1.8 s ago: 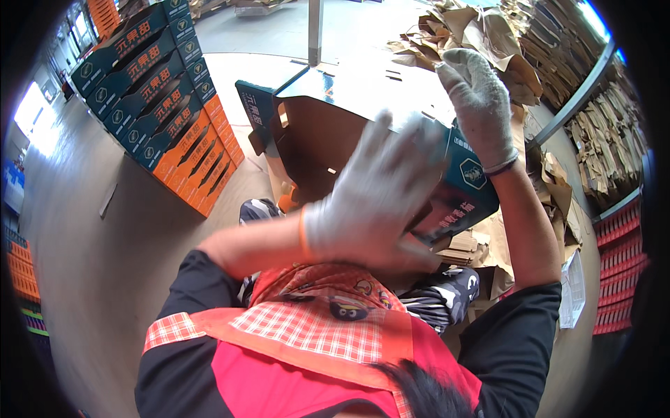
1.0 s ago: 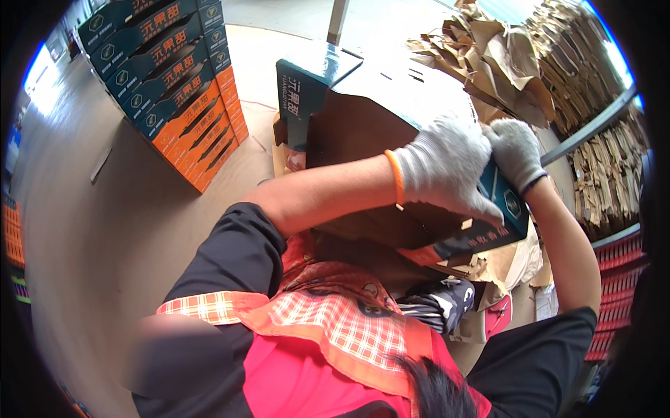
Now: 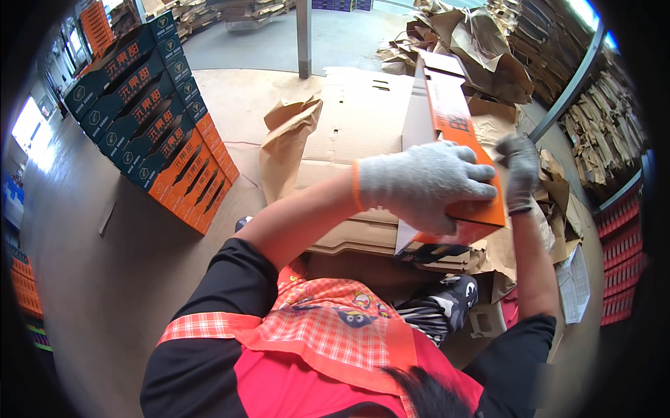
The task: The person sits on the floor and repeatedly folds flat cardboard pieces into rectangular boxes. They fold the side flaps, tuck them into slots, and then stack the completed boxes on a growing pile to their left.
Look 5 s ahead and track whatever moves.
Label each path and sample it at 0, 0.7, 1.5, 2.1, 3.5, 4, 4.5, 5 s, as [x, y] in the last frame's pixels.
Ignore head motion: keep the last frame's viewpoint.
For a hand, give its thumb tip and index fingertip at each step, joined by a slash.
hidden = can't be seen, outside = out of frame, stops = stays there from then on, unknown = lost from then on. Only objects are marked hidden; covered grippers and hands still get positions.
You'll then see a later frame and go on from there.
orange and teal cardboard box: [442, 146] [414, 121] [348, 166] [183, 214] [170, 189] [201, 232] [212, 232] [212, 232]
orange and teal cardboard box: [356, 136] [356, 136] [356, 136] [356, 136] [356, 136] [356, 136] [377, 161] [396, 184]
left hand: [458, 228]/[494, 190] [481, 249]/[456, 164] [349, 233]/[362, 186] [228, 243]/[217, 211] [203, 212]/[190, 196] [250, 234]/[240, 223] [319, 167]/[311, 171] [322, 191]/[322, 196]
right hand: [502, 150]/[493, 150] [442, 156]/[445, 151] [431, 190]/[434, 190] [280, 202]/[258, 167] [254, 193]/[242, 177] [341, 197]/[335, 180] [461, 193]/[458, 203] [463, 248]/[458, 249]

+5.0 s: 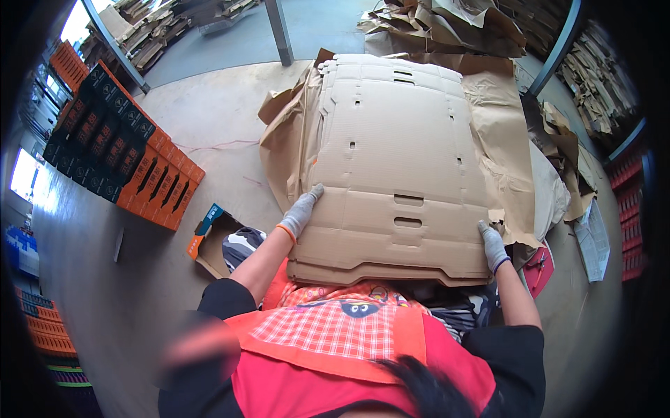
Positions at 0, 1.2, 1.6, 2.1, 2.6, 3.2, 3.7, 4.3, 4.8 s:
orange and teal cardboard box: [396, 167] [388, 184] [398, 194] [383, 197] [405, 155] [321, 154] [349, 156] [331, 142] [368, 135]
left hand: [320, 182]/[323, 187] [307, 195]/[318, 177] [354, 191]/[326, 191] [342, 254]/[333, 242] [332, 193]/[337, 180] [434, 234]/[415, 159] [435, 184]/[402, 111] [450, 187]/[412, 126] [320, 263]/[312, 163]
right hand: [478, 220]/[473, 221] [476, 193]/[474, 174] [473, 189]/[474, 180] [456, 263]/[445, 244] [485, 165]/[475, 140] [401, 52]/[408, 25] [430, 74]/[434, 55] [431, 96]/[440, 94] [431, 89]/[426, 54]

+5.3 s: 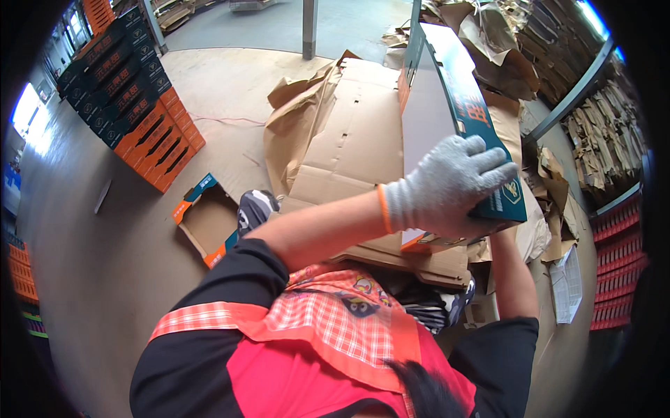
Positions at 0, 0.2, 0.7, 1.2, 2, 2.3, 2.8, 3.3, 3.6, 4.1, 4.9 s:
orange and teal cardboard box: [445, 136] [449, 121] [425, 102] [385, 121] [400, 188] [376, 216] [391, 181] [368, 155] [344, 155] [327, 140] [361, 163]
left hand: [486, 225]/[510, 167] [509, 225]/[520, 141] [480, 247]/[468, 162] [419, 270]/[425, 213] [354, 187]/[346, 176] [267, 308]/[316, 286] [329, 179]/[330, 165] [393, 257]/[399, 261] [452, 191]/[429, 111] [459, 188]/[439, 124] [343, 123]/[363, 95]
right hand: [483, 166]/[481, 160] [536, 153]/[531, 136] [420, 149]/[421, 135] [394, 121]/[398, 111] [452, 206]/[462, 195] [428, 330]/[414, 297] [453, 212]/[453, 197] [429, 137]/[408, 82] [463, 84]/[464, 73] [450, 102]/[458, 108] [414, 127]/[406, 83]

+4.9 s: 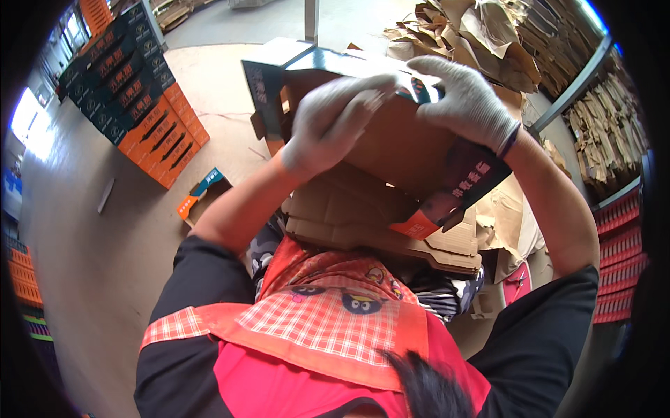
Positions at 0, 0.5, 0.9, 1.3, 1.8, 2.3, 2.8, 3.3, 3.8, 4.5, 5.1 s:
orange and teal cardboard box: [206, 199] [206, 199] [206, 199] [206, 199] [206, 199] [209, 217] hidden hidden hidden hidden hidden
orange and teal cardboard box: [387, 141] [452, 132] [475, 111] [464, 111] [352, 122] [244, 121] [204, 207] [217, 212] [205, 197] stops
orange and teal cardboard box: [351, 209] [351, 209] [351, 209] [351, 209] [351, 209] [351, 209] [351, 209] [351, 209] [351, 209] [413, 147] [417, 162]
left hand: [365, 106]/[381, 81] [449, 212]/[482, 147] [518, 214]/[507, 123] [497, 228]/[482, 144] [306, 172]/[297, 145] [265, 245]/[244, 233] [274, 252]/[266, 242] [268, 253]/[266, 256] [246, 184]/[247, 177] [334, 122]/[333, 130] [358, 145]/[363, 125]
right hand: [427, 113]/[418, 72] [450, 176]/[447, 166] [498, 152]/[503, 129] [466, 136]/[467, 131] [393, 158]/[391, 122] [310, 159]/[288, 123] [253, 227]/[238, 215] [266, 238]/[250, 234] [259, 155]/[255, 150] [474, 180]/[481, 182] [452, 186]/[455, 167]

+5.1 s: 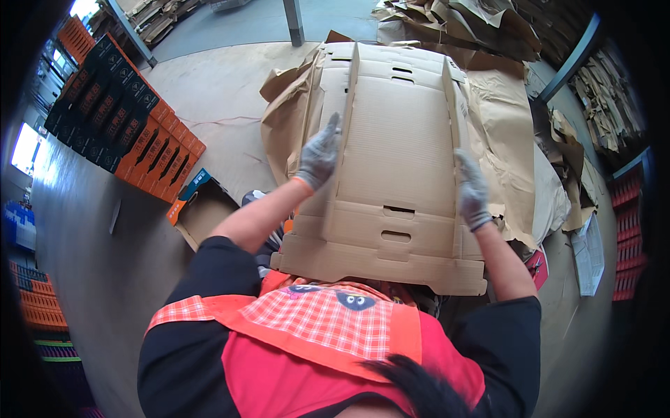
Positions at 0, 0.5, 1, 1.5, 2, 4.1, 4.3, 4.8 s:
orange and teal cardboard box: [396, 167] [388, 186] [385, 189] [417, 148] [337, 148] [417, 118] [416, 114] [381, 107]
left hand: [342, 144]/[343, 122] [352, 174]/[328, 169] [331, 225]/[326, 213] [338, 182]/[346, 169] [428, 258]/[429, 181] [499, 254]/[438, 121] [496, 263]/[451, 144] [444, 241]/[388, 148]
right hand: [451, 178]/[454, 157] [474, 189]/[478, 180] [451, 256]/[445, 238] [507, 159]/[498, 129] [439, 49]/[444, 28] [468, 168]/[475, 140] [464, 151]/[466, 138] [379, 45]/[385, 54]

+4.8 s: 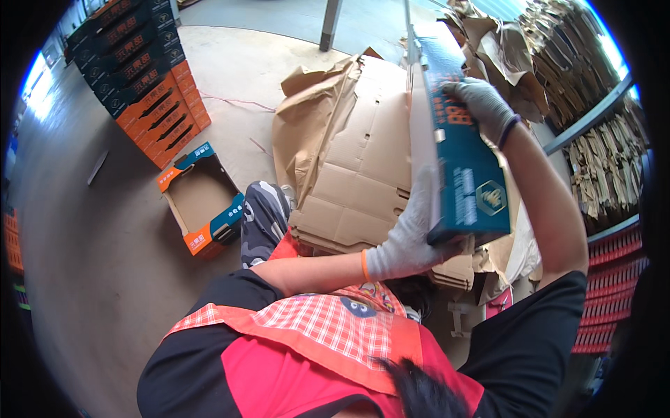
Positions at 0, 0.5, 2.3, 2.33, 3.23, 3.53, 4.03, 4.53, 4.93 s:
orange and teal cardboard box: [455, 136] [388, 207] [417, 172] [406, 169] [407, 166] [402, 171] [428, 154] [486, 169] [493, 166]
left hand: [456, 255]/[431, 168] [335, 152]/[373, 132] [400, 246]/[409, 263] [402, 249]/[410, 258] [491, 227]/[483, 170] [484, 230]/[483, 151] [365, 268]/[402, 171] [516, 257]/[535, 199] [512, 266]/[506, 170]
right hand: [439, 81]/[438, 89] [463, 215]/[457, 206] [481, 185]/[458, 128] [478, 177]/[462, 123] [495, 151]/[499, 152] [496, 126]/[490, 135] [519, 157]/[512, 140] [528, 188]/[526, 180] [515, 194]/[526, 197]

